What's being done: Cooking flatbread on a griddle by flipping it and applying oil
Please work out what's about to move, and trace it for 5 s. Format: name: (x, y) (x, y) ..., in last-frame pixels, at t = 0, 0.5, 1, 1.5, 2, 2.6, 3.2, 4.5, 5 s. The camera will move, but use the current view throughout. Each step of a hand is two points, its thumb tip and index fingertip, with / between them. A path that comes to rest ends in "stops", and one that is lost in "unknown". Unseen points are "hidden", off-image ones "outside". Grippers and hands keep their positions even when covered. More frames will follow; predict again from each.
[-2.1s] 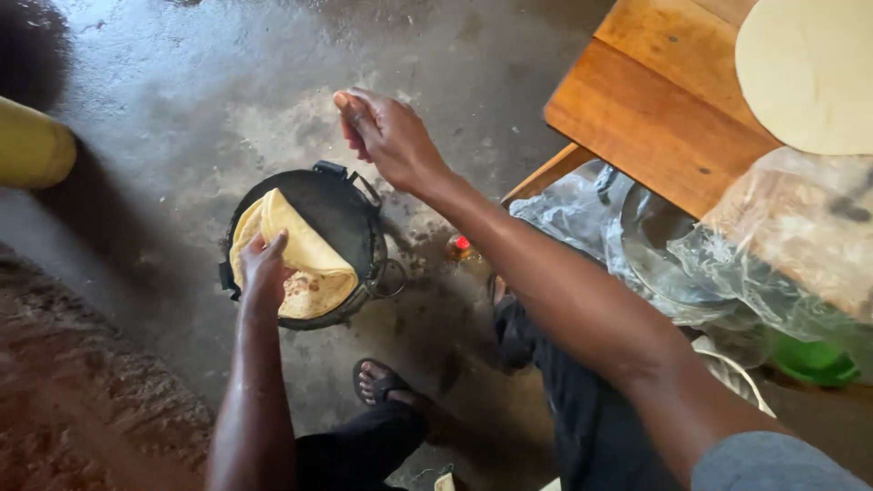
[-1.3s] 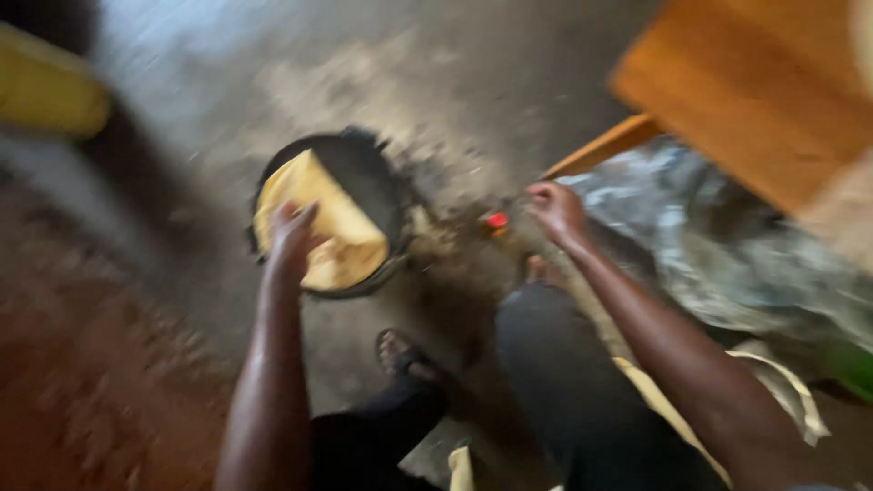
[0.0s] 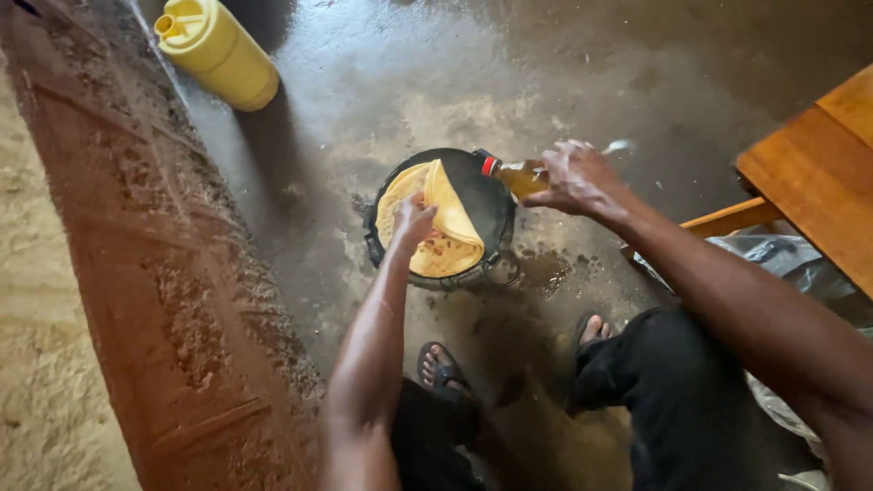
oil bottle with red cap: (521, 177) (514, 199) (500, 169) (511, 98) (520, 94) (517, 114) (517, 117) (513, 130) (512, 125)
stack of browned flatbreads: (430, 221) (432, 222) (431, 216) (435, 206) (437, 202) (425, 208) (437, 203) stops
left hand: (440, 206)/(433, 197) (438, 211)/(445, 200) (463, 186)/(461, 187) (457, 169)/(431, 163) (474, 185)/(453, 158) (465, 191)/(440, 167) (487, 207)/(479, 172) (483, 199)/(465, 164) (485, 202)/(473, 166)
right hand: (519, 210)/(548, 177) (532, 219)/(537, 179) (493, 203)/(512, 163) (486, 155)/(499, 117) (490, 153)/(509, 113) (495, 168)/(517, 137) (491, 168)/(508, 132) (486, 185)/(507, 145) (486, 179)/(505, 146)

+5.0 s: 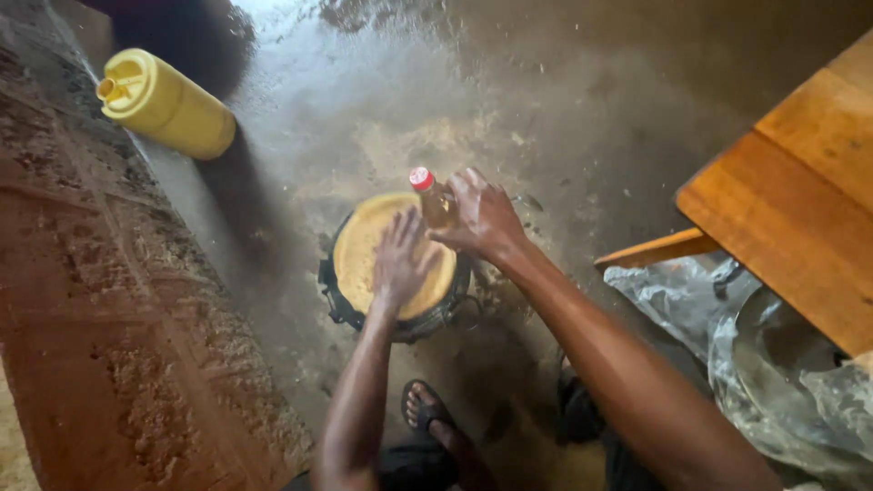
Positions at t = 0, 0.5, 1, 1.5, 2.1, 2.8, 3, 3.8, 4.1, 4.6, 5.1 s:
oil bottle with red cap: (435, 200) (437, 202) (435, 201) (434, 200) (437, 202) (448, 204) (491, 220) (534, 303) stops
left hand: (442, 248)/(425, 213) (425, 232)/(398, 210) (436, 244)/(420, 211) (441, 253)/(425, 212) (420, 244)/(401, 220) (416, 247)/(389, 221) (426, 273)/(412, 236) (442, 277)/(424, 236) (424, 251)/(402, 221) (450, 264)/(438, 226) (436, 257)/(423, 223)
right hand: (430, 238)/(448, 199) (432, 240)/(447, 198) (435, 238)/(452, 194) (436, 237)/(450, 196) (433, 230)/(449, 191) (448, 233)/(474, 184) (492, 248)/(504, 194) (536, 318)/(531, 287) (563, 310)/(556, 283) (517, 170)/(505, 188) (467, 203)/(459, 216)

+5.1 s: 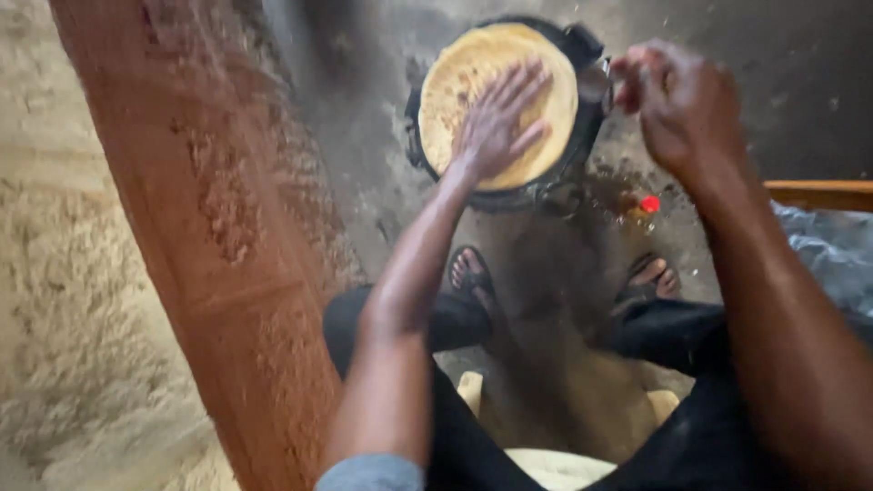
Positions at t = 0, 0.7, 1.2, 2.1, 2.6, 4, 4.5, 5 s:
metal spoon: hidden (609, 93) (586, 29) outside (596, 39) (607, 87) (597, 103) (521, 88)
stack of browned flatbreads: (498, 105) (504, 109) (463, 108) (504, 107) (483, 106) (494, 109) (482, 110) (477, 122)
left hand: (546, 122)/(548, 73) (517, 80)/(504, 64) (445, 94)/(446, 84) (553, 113)/(554, 61) (538, 90)/(509, 54) (541, 125)/(540, 77) (533, 95)/(510, 59) (442, 77)/(468, 85)
right hand: (640, 53)/(616, 71) (647, 57)/(613, 79) (652, 15)/(611, 28) outside (640, 5)/(610, 24) (636, 53)/(610, 77) (636, 64)/(612, 86) (554, 94)/(527, 103)

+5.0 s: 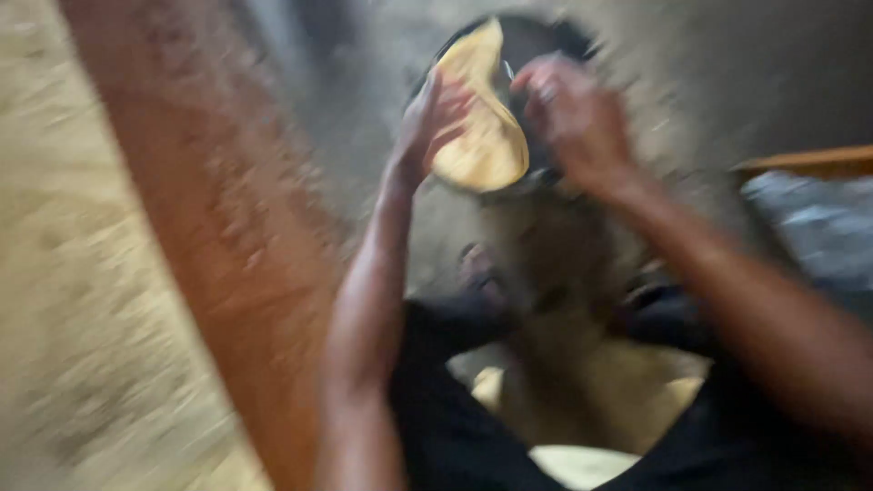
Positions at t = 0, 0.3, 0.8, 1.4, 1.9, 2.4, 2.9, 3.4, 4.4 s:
metal spoon: (511, 75) (529, 85) (568, 46) (503, 80) (589, 91) (574, 100) (559, 109) (545, 117) (581, 98)
stack of browned flatbreads: (473, 116) (471, 120) (487, 113) (469, 116) (470, 120) (449, 121) (347, 183) (398, 29) (498, 100)
pale single flatbread: hidden hidden hidden (531, 108) (531, 108) (514, 104) (505, 54) (497, 104) (497, 104)
left hand: (437, 74)/(462, 82) (447, 104)/(450, 102) (510, 90)/(507, 92) (441, 74)/(460, 73) (479, 99)/(481, 92) (445, 101)/(449, 93) (336, 162)/(343, 149) (366, 67)/(359, 22) (514, 163)/(531, 138)
right hand: (543, 77)/(518, 90) (561, 58)/(539, 76) (619, 18)/(593, 36) (546, 51)/(522, 75) (641, 44)/(613, 66) (536, 119)/(550, 121) (558, 81)/(550, 86) (580, 118)/(582, 115) (602, 94)/(597, 103)

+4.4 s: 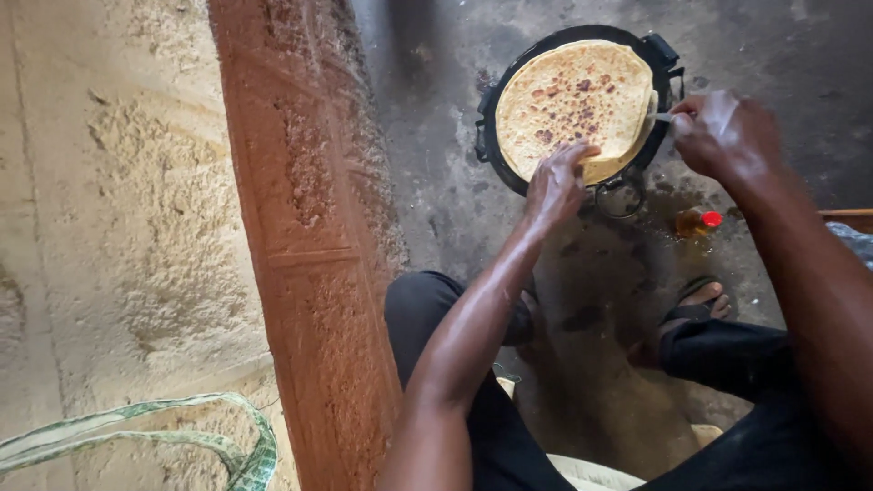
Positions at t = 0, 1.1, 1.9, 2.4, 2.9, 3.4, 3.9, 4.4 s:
oil bottle with red cap: (696, 224) (696, 224) (696, 224) (696, 224) (696, 224) (705, 198) (735, 90) (676, 129)
metal spoon: (657, 116) (692, 39) (679, 85) (675, 43) hidden hidden hidden outside
stack of browned flatbreads: (573, 109) (564, 107) (571, 105) (542, 109) (551, 113) (545, 118) (549, 122) (544, 126)
left hand: (577, 171)/(599, 149) (612, 75)/(577, 53) (617, 91)/(598, 61) (532, 96)/(533, 101) (546, 105)/(545, 103) (529, 118)/(523, 113) (544, 121)/(541, 119) (557, 123)/(568, 106)
right hand: (680, 114)/(672, 123) (743, 16)/(736, 27) (727, 46)/(701, 64) (744, 50)/(722, 48) (710, 251)/(745, 232) (668, 211)/(701, 188) (701, 119)/(735, 126) (686, 166)/(745, 110)

